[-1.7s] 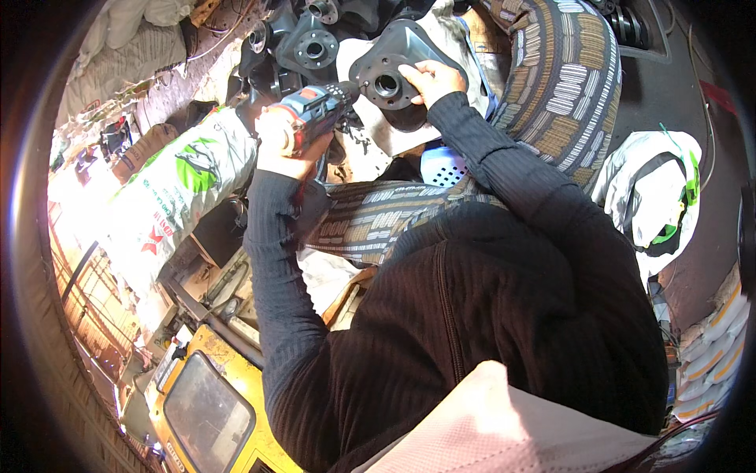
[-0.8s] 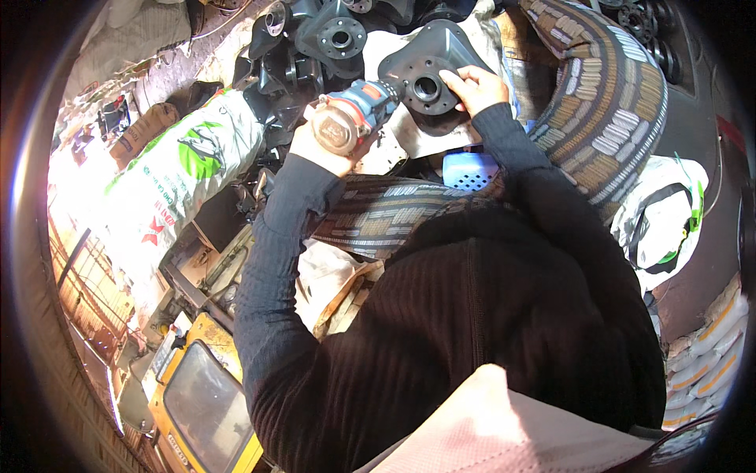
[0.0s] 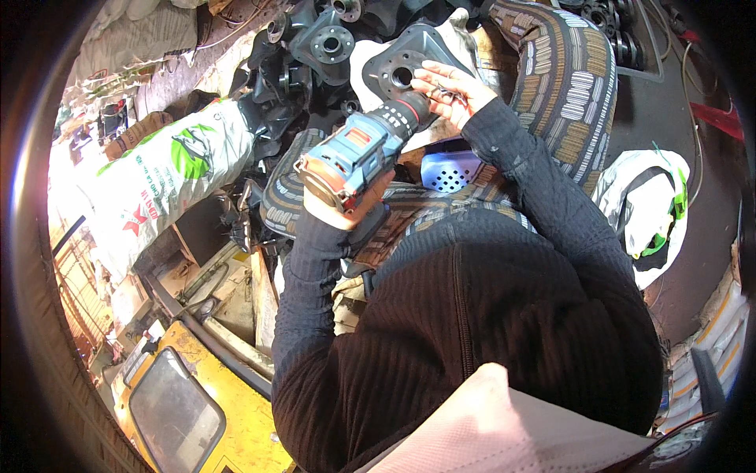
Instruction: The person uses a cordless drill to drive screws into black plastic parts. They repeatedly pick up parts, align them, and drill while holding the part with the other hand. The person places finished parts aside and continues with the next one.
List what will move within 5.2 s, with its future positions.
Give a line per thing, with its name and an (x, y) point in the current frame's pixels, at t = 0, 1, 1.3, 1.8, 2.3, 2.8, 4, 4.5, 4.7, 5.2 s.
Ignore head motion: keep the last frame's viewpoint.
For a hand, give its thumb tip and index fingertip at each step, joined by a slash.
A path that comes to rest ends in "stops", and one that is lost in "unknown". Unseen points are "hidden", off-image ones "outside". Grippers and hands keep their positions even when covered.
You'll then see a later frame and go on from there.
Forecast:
blue and red cordless drill: (358, 151) (328, 159) (328, 160) (344, 178) (343, 142) (329, 115) (343, 84) (348, 92) (351, 90) (348, 146)
handful of small screws: (446, 95) (444, 112) (442, 115) (440, 123) hidden hidden hidden hidden hidden (465, 89)
left hand: (388, 176)/(382, 144) (351, 186)/(341, 161) (351, 193)/(342, 165) (363, 196)/(361, 164) (364, 168)/(356, 130) (347, 133)/(343, 112) (350, 118)/(342, 86) (354, 105)/(360, 88) (349, 111)/(353, 96) (377, 171)/(370, 145)
right hand: (443, 75)/(426, 68) (433, 93)/(422, 92) (430, 97)/(418, 97) (430, 106)/(420, 109) (439, 96)/(437, 97) (423, 65)/(429, 71) (418, 63)/(427, 75) (420, 66)/(426, 77) (420, 66)/(427, 76) (468, 66)/(449, 58)

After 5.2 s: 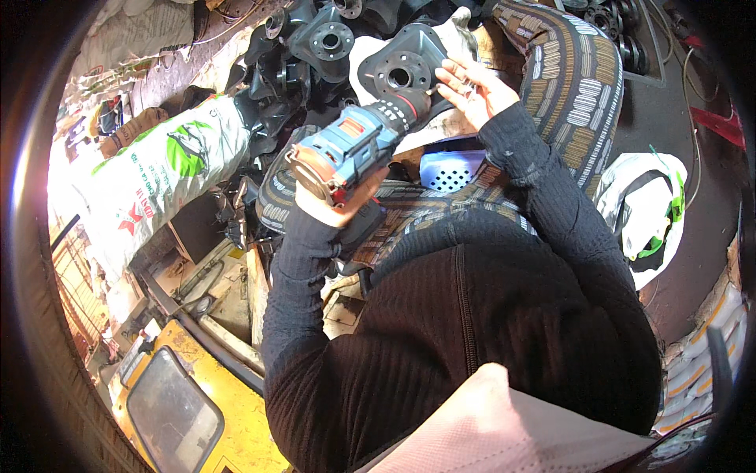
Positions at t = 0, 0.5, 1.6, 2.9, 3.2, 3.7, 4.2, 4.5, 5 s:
blue and red cordless drill: (348, 147) (361, 155) (340, 148) (365, 128) (363, 128) (359, 157) (364, 173) (364, 174) (342, 148)
handful of small screws: (468, 90) (459, 103) (440, 119) (439, 119) (436, 118) (460, 113) (444, 115) (438, 115) hidden
left hand: (378, 172)/(371, 146) (389, 182)/(385, 148) (365, 169)/(359, 148) (370, 145)/(376, 102) (369, 145)/(373, 110) (382, 184)/(377, 147) (384, 196)/(384, 170) (378, 193)/(378, 162) (357, 175)/(341, 142)
right hand: (472, 66)/(452, 57) (456, 81)/(442, 75) (431, 87)/(419, 99) (418, 112)/(419, 120) (417, 111)/(421, 116) (454, 91)/(440, 85) (437, 98)/(419, 89) (429, 97)/(412, 90) (431, 98)/(428, 101)

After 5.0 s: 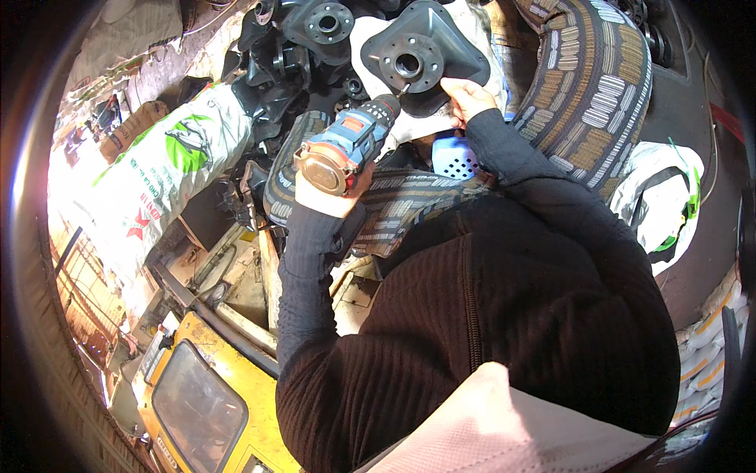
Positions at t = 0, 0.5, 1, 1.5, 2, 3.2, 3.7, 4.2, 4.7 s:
blue and red cordless drill: (348, 140) (348, 138) (357, 134) (426, 218) (412, 223) stops
black plastic horn with flange: (418, 57) (418, 58) (419, 57) (410, 78) (294, 55) hidden hidden hidden hidden
black plastic horn body: hidden hidden hidden hidden (343, 197) (249, 132) (425, 61) (434, 59) (425, 69)
left hand: (367, 169)/(347, 136) (358, 152)/(363, 125) (367, 150)/(363, 116) (415, 252)/(397, 204) (364, 185)/(356, 179) (280, 183)/(258, 164) (458, 117)/(444, 79) (418, 76)/(416, 43) (377, 126)/(363, 105)
right hand: (442, 81)/(439, 84) (430, 83)/(434, 98) (431, 81)/(440, 99) (422, 62)/(435, 73) (280, 53)/(288, 41) unknown

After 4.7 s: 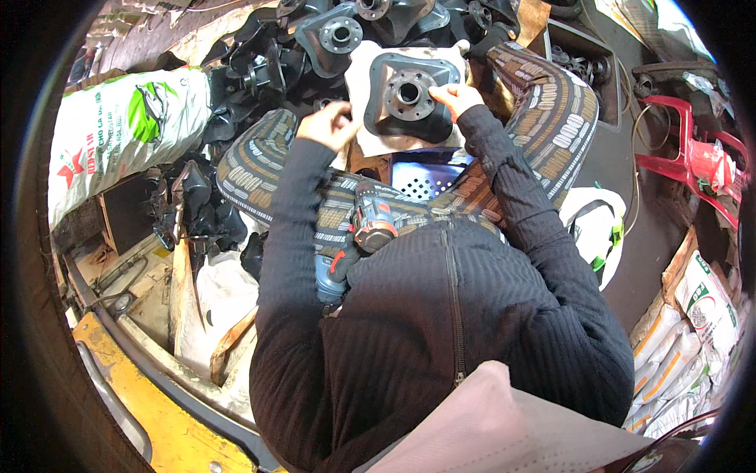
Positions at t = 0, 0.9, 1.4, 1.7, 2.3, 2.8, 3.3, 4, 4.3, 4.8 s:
blue and red cordless drill: (370, 225) (325, 190) (319, 166) (346, 166) (345, 155) (340, 154) (336, 171) (319, 145) (324, 138) (338, 120)
handful of small screws: hidden hidden hidden (450, 126) (451, 145) hidden hidden hidden hidden hidden
left hand: (360, 130)/(351, 109) (335, 217)/(319, 189) (339, 194)/(335, 179) (366, 203)/(355, 166) (367, 197)/(350, 167) (355, 195)/(347, 170) (343, 214)/(335, 187) (337, 179)/(325, 158) (344, 168)/(327, 142) (349, 152)/(339, 120)
right hand: (431, 88)/(434, 95) (427, 95)/(432, 105) (437, 96)/(436, 101) (451, 109)/(432, 102) (434, 123)/(421, 115) (440, 129)/(414, 115) (448, 162)/(410, 141) (444, 101)/(437, 107) (420, 101)/(423, 110) (420, 104)/(420, 111)

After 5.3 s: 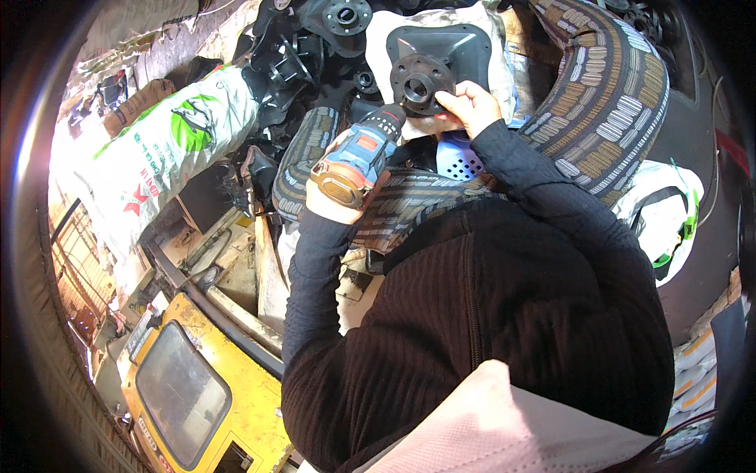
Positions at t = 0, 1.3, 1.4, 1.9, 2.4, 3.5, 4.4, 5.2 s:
blue and red cordless drill: (358, 156) (356, 128) (358, 130) (365, 124) (385, 163) (366, 167) (366, 137) (387, 140)
left hand: (383, 178)/(370, 142) (362, 154)/(361, 126) (365, 151)/(367, 122) (375, 148)/(368, 121) (409, 193)/(396, 156) (390, 194)/(381, 153) (385, 170)/(375, 136) (388, 174)/(392, 133)
right hand: (439, 97)/(445, 100) (444, 89)/(454, 97) (445, 92)/(454, 99) (444, 89)/(454, 97) (483, 77)/(455, 73) (458, 94)/(447, 93) (459, 88)/(456, 89) (447, 87)/(451, 96)

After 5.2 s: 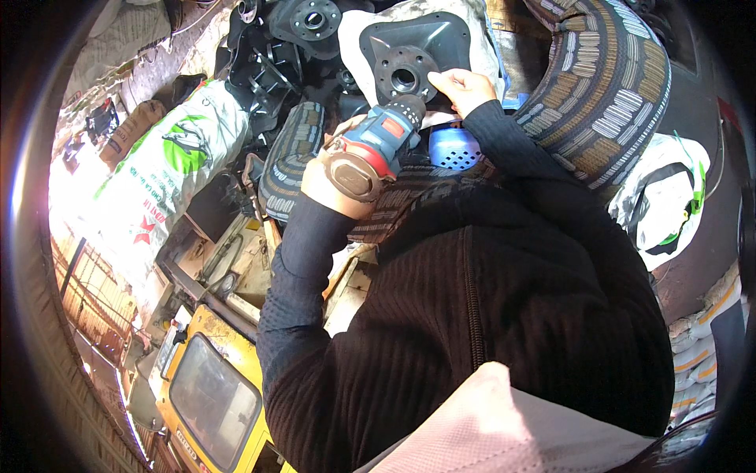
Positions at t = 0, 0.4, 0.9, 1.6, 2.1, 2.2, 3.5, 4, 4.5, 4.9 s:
blue and red cordless drill: (372, 144) (382, 140) (363, 161) (373, 178) (394, 186) (380, 184) (325, 125) (306, 119) (312, 110) (322, 106)
handful of small screws: hidden hidden (476, 87) (449, 93) (446, 90) (448, 86) hidden hidden hidden hidden
left hand: (378, 178)/(376, 137) (383, 164)/(382, 127) (391, 188)/(380, 151) (396, 201)/(384, 169) (387, 185)/(389, 151) (390, 183)/(390, 155) (346, 144)/(344, 114) (331, 143)/(326, 113) (331, 130)/(332, 108) (331, 139)/(319, 108)
right hand: (430, 78)/(436, 84) (428, 77)/(434, 83) (469, 63)/(452, 56) (447, 73)/(450, 65) (463, 71)/(445, 63) (465, 70)/(445, 60) (436, 82)/(440, 80) stops

